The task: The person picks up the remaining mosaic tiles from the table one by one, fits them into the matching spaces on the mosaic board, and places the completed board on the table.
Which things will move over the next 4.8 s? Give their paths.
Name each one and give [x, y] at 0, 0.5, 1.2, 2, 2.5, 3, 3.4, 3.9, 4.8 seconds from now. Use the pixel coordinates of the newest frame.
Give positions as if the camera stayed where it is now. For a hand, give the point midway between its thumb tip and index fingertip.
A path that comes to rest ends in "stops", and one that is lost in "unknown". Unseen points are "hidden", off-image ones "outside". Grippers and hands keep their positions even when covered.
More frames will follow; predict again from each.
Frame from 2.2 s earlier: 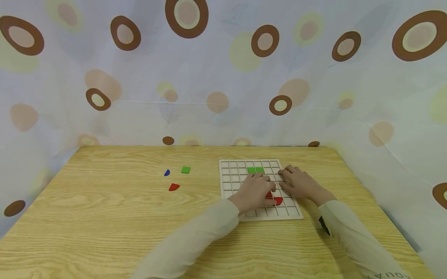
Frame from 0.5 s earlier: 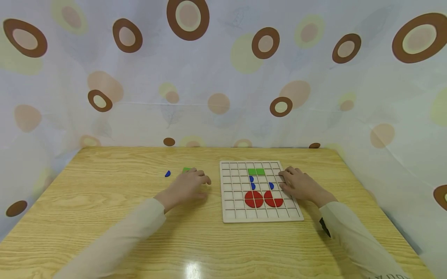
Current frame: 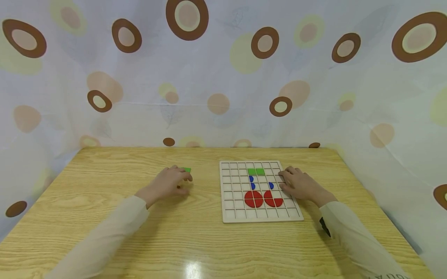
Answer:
red quarter-circle tile: [174, 188] [174, 188] [174, 188] [175, 187] [174, 187] [175, 187] [174, 187] [173, 187] [184, 187]
left hand: [197, 186] [184, 185] [178, 188] [180, 188] [181, 185] [183, 187] [182, 187] [181, 187] [191, 186]

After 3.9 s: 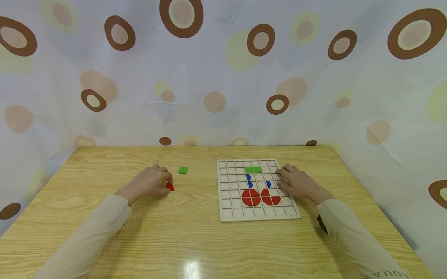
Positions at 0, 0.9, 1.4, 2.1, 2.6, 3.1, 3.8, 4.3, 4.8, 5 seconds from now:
red quarter-circle tile: [170, 187] [181, 186] [196, 187] [224, 191] [246, 190] [256, 188] [269, 189] [273, 191] stops
left hand: [178, 187] [188, 186] [201, 187] [230, 190] [251, 189] [261, 187] [272, 188] [276, 189] stops

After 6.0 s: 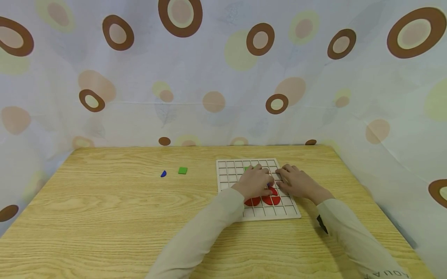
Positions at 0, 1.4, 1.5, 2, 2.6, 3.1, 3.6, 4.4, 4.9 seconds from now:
left hand: [276, 188] [279, 191] [279, 191] [281, 195] [280, 196] [271, 189] [254, 183] [221, 178] [203, 174]

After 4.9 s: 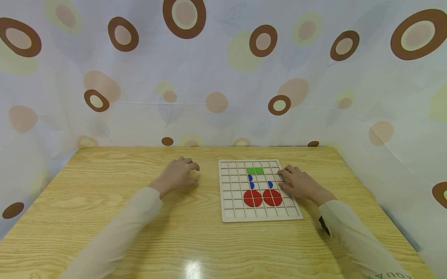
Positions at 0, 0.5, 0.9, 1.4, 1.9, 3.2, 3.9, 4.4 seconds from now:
blue semicircle tile: [166, 174] [166, 174] [166, 174] [166, 173] [167, 174] [168, 174] [185, 173] [203, 177]
left hand: [205, 175] [188, 171] [178, 171] [174, 172] [174, 172] [175, 173] [192, 173] [209, 177]

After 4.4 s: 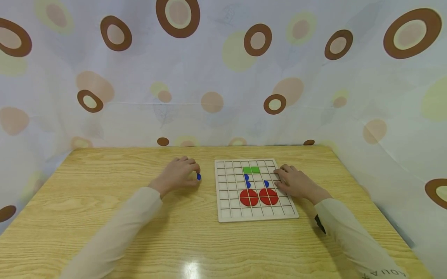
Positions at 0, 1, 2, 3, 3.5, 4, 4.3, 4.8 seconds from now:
blue semicircle tile: [199, 177] [234, 177] [257, 174] [263, 175] stops
left hand: [205, 177] [239, 177] [261, 173] [267, 173] stops

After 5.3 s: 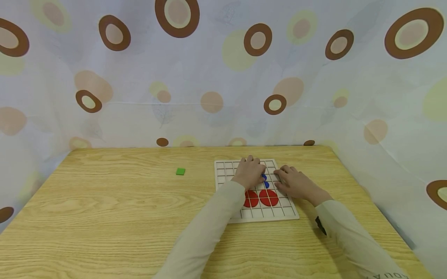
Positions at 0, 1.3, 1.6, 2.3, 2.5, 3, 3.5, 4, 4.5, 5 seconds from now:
left hand: [268, 176] [266, 174] [259, 173] [239, 171] [233, 172] [218, 172] [200, 172] [187, 171] stops

